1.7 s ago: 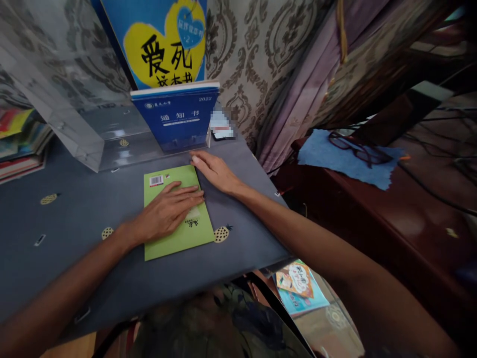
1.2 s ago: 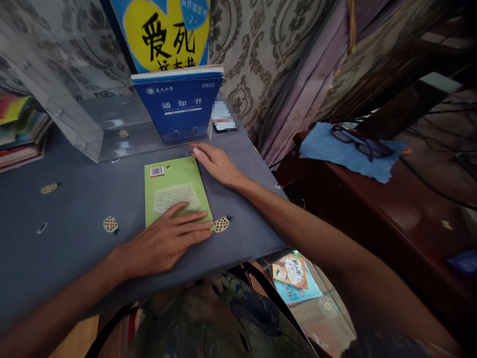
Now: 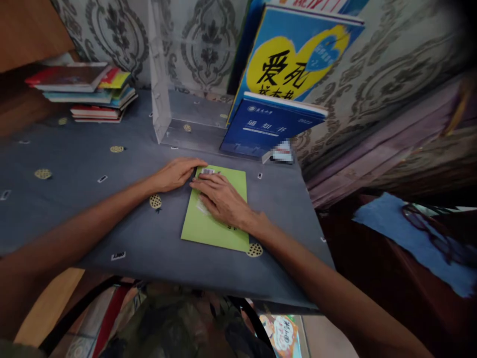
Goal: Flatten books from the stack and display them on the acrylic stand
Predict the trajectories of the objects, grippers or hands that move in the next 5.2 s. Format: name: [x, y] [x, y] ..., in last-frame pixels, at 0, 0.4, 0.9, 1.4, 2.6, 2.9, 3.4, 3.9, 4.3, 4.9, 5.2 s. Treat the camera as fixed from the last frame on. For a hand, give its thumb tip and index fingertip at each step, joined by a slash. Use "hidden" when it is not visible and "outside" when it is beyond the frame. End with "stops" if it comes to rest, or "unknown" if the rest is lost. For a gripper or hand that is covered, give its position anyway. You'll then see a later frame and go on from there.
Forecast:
green paperback with girl illustration: [218, 206] [217, 205] [216, 204] [214, 207] [201, 200] [201, 200] [204, 200] [197, 203] [199, 193] [208, 186] [208, 186]
left hand: [193, 168]/[208, 164] [193, 170]/[208, 166] [201, 175]/[209, 170] [210, 220]/[217, 205] [236, 205]/[225, 205] [235, 203]/[223, 205] [235, 209]/[227, 205] [223, 200]/[216, 197] [196, 179]/[189, 174] [224, 219]/[223, 200] [228, 222]/[227, 209]
right hand: [201, 195]/[188, 187] [188, 242]/[170, 234] [213, 221]/[203, 204] [243, 177]/[238, 174] [272, 171]/[250, 174] [271, 172]/[249, 172] [273, 182]/[249, 185] [243, 212]/[240, 213] [230, 183]/[227, 172] [228, 173]/[223, 164] [232, 186]/[224, 175]

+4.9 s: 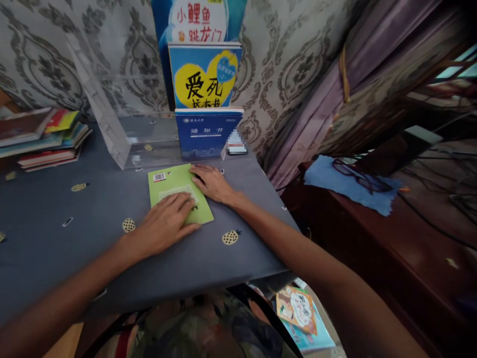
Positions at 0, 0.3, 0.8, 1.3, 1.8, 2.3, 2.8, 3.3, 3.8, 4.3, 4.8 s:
green paperback with girl illustration: [177, 196] [177, 196] [176, 200] [175, 205] [174, 205] [173, 208] [172, 207] [175, 202] stops
left hand: [197, 220]/[194, 204] [202, 222]/[199, 210] [198, 222]/[195, 217] [199, 226]/[196, 219] [191, 240]/[196, 227] [148, 249]/[161, 233] [139, 243]/[153, 219] [150, 218]/[161, 207] [152, 177]/[159, 174] [177, 175]/[184, 173] [181, 186]/[187, 175]
right hand: [193, 179]/[188, 171] [199, 189]/[190, 182] [207, 198]/[196, 195] [212, 212]/[202, 210] [208, 224]/[205, 222] [206, 230]/[203, 229] [156, 266]/[151, 260] [176, 231]/[165, 225] [188, 174]/[181, 170] [192, 164]/[183, 162] [188, 173]/[182, 166]

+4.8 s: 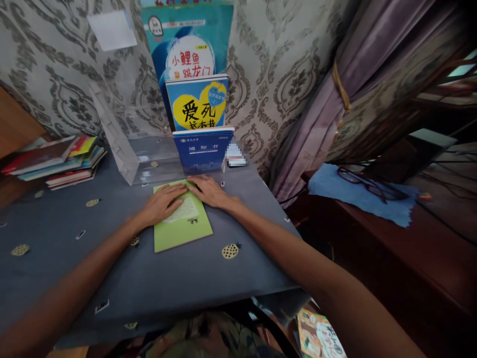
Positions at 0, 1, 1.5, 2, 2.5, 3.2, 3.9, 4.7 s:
green paperback with girl illustration: [180, 214] [182, 295] [182, 295] [174, 193] [190, 219] stops
left hand: [182, 200]/[188, 190] [170, 293]/[188, 264] [147, 303]/[168, 278] [164, 197]/[162, 183] [175, 214]/[172, 205] [170, 203]/[175, 194] [170, 202]/[174, 195] [203, 216]/[216, 212]
right hand: [189, 187]/[184, 181] outside/[200, 288] [221, 298]/[200, 288] [195, 203]/[192, 200] unknown

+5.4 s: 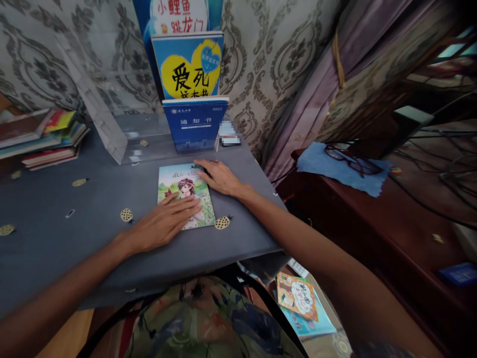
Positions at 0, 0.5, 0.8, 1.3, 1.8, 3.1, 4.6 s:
green paperback with girl illustration: [184, 195] [183, 195] [182, 198] [181, 198] [184, 192] [187, 165] [184, 166]
left hand: [187, 220]/[205, 208] [147, 243]/[163, 228] [151, 243]/[165, 228] [169, 207]/[169, 192] [167, 183]/[167, 174] [179, 177]/[161, 159] [175, 186]/[159, 166]
right hand: [197, 172]/[192, 161] [157, 262]/[152, 230] [194, 255]/[185, 226] [200, 224]/[195, 208] [195, 186]/[191, 178] [207, 172]/[205, 163] [210, 172]/[203, 160]

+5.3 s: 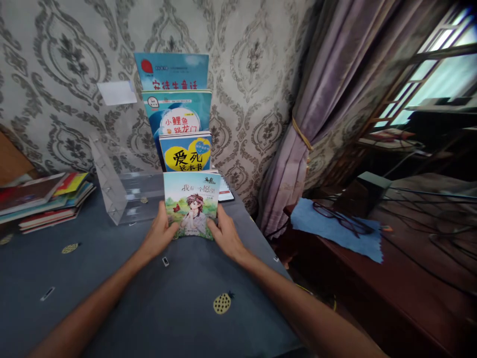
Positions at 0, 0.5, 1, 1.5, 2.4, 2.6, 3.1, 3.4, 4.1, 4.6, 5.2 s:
green paperback with girl illustration: [192, 205] [190, 167] [192, 177] [187, 186] [191, 186] [192, 187] [194, 187] stops
right hand: [208, 220]/[207, 214] [211, 179]/[209, 172] [211, 189]/[209, 185] [209, 191]/[206, 187] [211, 191]/[204, 183] [211, 191]/[205, 185] [211, 188]/[206, 181] [213, 183]/[209, 183] [209, 184]/[207, 184] stops

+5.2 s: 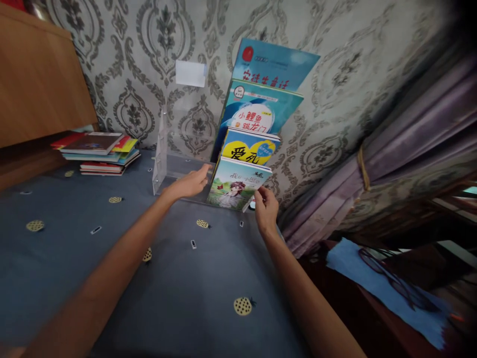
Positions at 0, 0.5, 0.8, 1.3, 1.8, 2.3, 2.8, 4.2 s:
dark brown book: [95, 142] [95, 142] [95, 142] [94, 141] [97, 142] [100, 153] [101, 178] [128, 242]
left hand: [205, 179]/[212, 169] [188, 158]/[195, 153] [171, 144]/[177, 139] [128, 150]/[122, 137] [97, 152]/[104, 149] [105, 168]/[109, 155] [108, 197]/[117, 185] [143, 210]/[146, 201]
right hand: [256, 191]/[254, 186] [222, 208]/[227, 224] [192, 222]/[203, 235] [190, 225]/[201, 237] [191, 225]/[201, 237] [191, 225]/[201, 237] [190, 225]/[201, 238] [198, 226]/[200, 234]

